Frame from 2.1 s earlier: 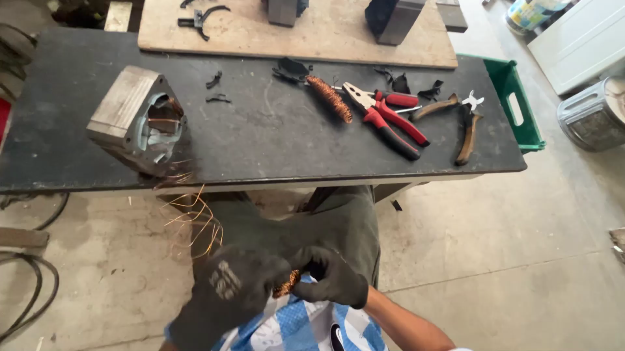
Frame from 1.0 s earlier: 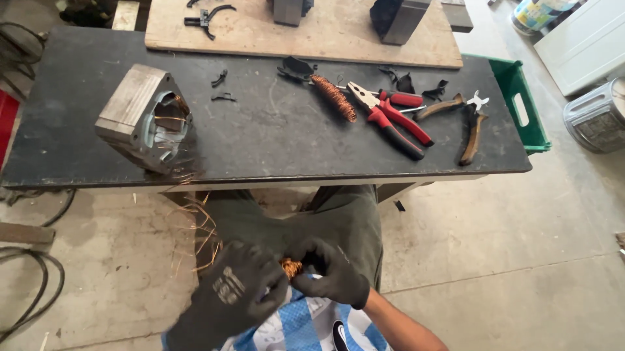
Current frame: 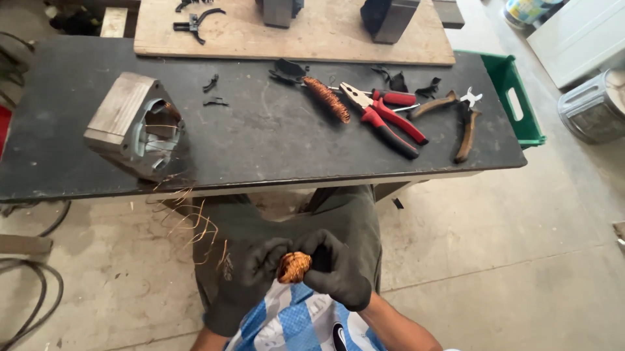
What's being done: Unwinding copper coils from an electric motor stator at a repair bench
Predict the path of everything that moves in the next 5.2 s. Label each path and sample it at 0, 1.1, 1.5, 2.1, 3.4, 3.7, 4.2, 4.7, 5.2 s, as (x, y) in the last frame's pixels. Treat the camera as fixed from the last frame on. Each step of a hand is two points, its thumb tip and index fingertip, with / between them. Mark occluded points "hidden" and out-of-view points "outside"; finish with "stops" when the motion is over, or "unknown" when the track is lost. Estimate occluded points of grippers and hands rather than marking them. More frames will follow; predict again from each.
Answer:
ball of copper wire: (294, 267) (285, 254) (294, 261) (296, 260) (314, 236) (304, 244) (317, 241) (299, 240) (293, 283)
loose copper wire strand: (197, 224) (203, 226) (203, 224) (199, 225) (213, 234) (211, 233) (205, 226) (210, 234) (205, 221)
left hand: (281, 249)/(291, 244) (304, 267)/(286, 233) (279, 261)/(290, 241) (280, 248)/(282, 244) (298, 269)/(306, 265) (303, 275)/(289, 270) (264, 262)/(291, 251) (295, 274)/(287, 272) (284, 269)/(291, 263)
right hand: (299, 274)/(308, 257) (309, 263)/(292, 238) (299, 265)/(296, 252) (305, 260)/(302, 245) (299, 250)/(324, 224) (300, 260)/(307, 229) (323, 250)/(316, 233) (296, 259)/(309, 234) (299, 297)/(298, 275)

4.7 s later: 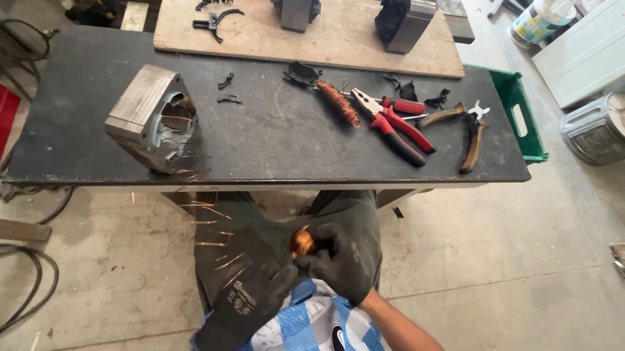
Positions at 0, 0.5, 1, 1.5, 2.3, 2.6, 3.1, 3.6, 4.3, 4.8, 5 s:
ball of copper wire: (302, 242) (295, 285) (300, 255) (310, 245) (297, 252) (295, 276) (306, 257) (310, 241) (319, 234) (302, 263) (289, 247)
loose copper wire strand: (215, 232) (210, 220) (203, 216) (212, 220) (201, 224) (206, 219) (208, 230) (195, 215) (194, 201) (199, 206) (193, 207)
left hand: (297, 276)/(290, 273) (286, 271)/(293, 265) (275, 254)/(271, 237) (273, 257)/(283, 246) (283, 288)/(285, 282) (287, 263)/(289, 258) (282, 263)/(282, 252) (284, 289)/(259, 237) (296, 269)/(284, 269) (318, 273)/(305, 226) (299, 252)/(298, 222)
right hand: (298, 262)/(312, 237) (301, 298)/(300, 277) (303, 273)/(312, 243) (308, 267)/(316, 245) (298, 269)/(309, 249) (298, 295)/(303, 270) (300, 273)/(320, 252) (310, 256)/(321, 224) (321, 242)/(326, 222) (302, 283)/(308, 250) (307, 270)/(308, 248)

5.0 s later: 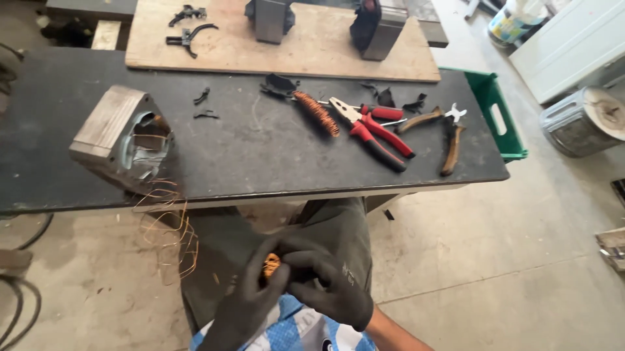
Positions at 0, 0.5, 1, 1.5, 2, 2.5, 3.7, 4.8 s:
ball of copper wire: (271, 264) (248, 281) (259, 241) (264, 240) (249, 270) (261, 278) (261, 280) (244, 249)
yellow-handled wire cutters: (441, 131) (441, 131) (460, 121) (551, 181) (449, 209) (316, 307) (314, 295) (319, 284)
loose copper wire strand: (171, 229) (168, 214) (172, 233) (180, 237) (175, 235) (173, 236) (166, 256) (185, 230)
left hand: (282, 268)/(281, 237) (250, 246)/(250, 275) (245, 235)/(262, 224) (247, 240)/(272, 229) (236, 238)/(251, 256) (247, 242)/(267, 263) (250, 246)/(272, 273) (223, 222)/(246, 237)
right hand: (290, 287)/(290, 264) (441, 151)/(451, 143) (472, 126)/(472, 147) (592, 223)/(574, 199) (468, 223)/(424, 204) (334, 321)/(311, 332) (313, 316)/(316, 305) (312, 299)/(318, 298)

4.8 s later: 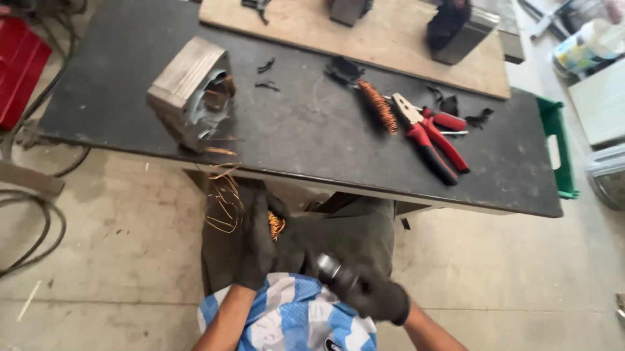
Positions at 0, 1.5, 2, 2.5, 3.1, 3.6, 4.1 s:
ball of copper wire: (275, 225) (316, 220) (336, 252) (334, 271) (323, 138) (337, 28) (376, 200)
yellow-handled wire cutters: (342, 275) (484, 145) (494, 151) stops
left hand: (259, 194)/(278, 214) (336, 236)/(331, 198) (360, 268)/(358, 229) (367, 280)/(371, 263) (342, 71)/(348, 135) outside (423, 163)/(424, 129)
right hand: (336, 288)/(342, 289) (488, 158)/(517, 138) (360, 266)/(343, 232) (354, 273)/(333, 269) (392, 226)/(385, 241) (421, 226)/(404, 219) (410, 194)/(390, 169)

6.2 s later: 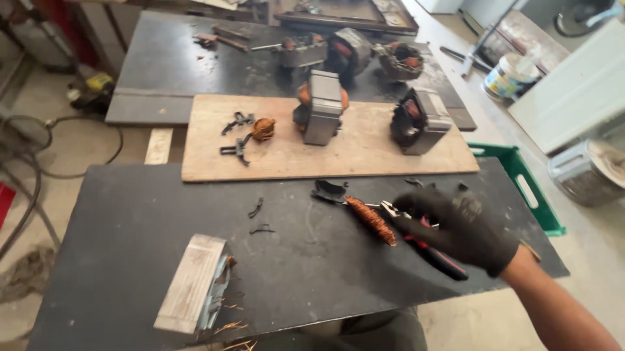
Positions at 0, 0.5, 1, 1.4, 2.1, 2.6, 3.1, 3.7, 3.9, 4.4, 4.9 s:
elongated copper wire coil: (371, 220) (356, 217) (357, 227) outside outside outside outside (384, 274) (372, 260) stops
loose copper wire strand: (234, 333) (234, 333) (234, 333) (234, 333) (234, 333) outside outside (233, 343) (226, 344) (217, 348) (222, 348)
right hand: (396, 223)/(395, 208) (360, 254)/(357, 231) (361, 241)/(367, 232) outside/(399, 340) outside outside outside (376, 288)/(371, 245) (369, 298)/(348, 264) (352, 284)/(342, 273) (351, 284)/(339, 283)

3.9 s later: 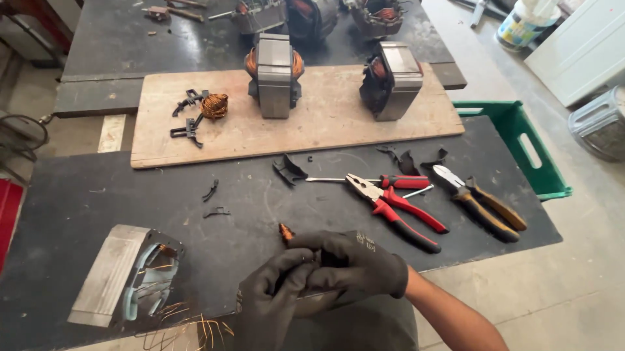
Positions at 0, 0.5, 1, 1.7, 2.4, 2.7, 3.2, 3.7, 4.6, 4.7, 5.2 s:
elongated copper wire coil: (289, 236) (289, 236) (289, 236) (289, 236) (289, 240) (307, 249) stops
loose copper wire strand: (186, 330) (175, 338) (183, 336) (186, 342) (181, 338) (189, 337) (179, 350) (183, 343) (178, 346) stops
left hand: (306, 267)/(310, 257) (284, 269)/(277, 267) (304, 285)/(285, 241) (289, 278)/(287, 246) (265, 298)/(278, 277) (284, 295)/(279, 292) (308, 315)/(301, 287) (313, 311)/(314, 279) (316, 306)/(319, 290) (318, 304)/(320, 290) (316, 304)/(316, 279)
right hand: (311, 282)/(295, 247) (299, 267)/(291, 256) (296, 267)/(287, 267) (296, 268)/(297, 274) (313, 263)/(286, 261) (314, 286)/(300, 286) (320, 285)/(311, 288) (329, 299)/(321, 295) (334, 294)/(328, 292) (332, 294)/(327, 291) (329, 301)/(322, 292)

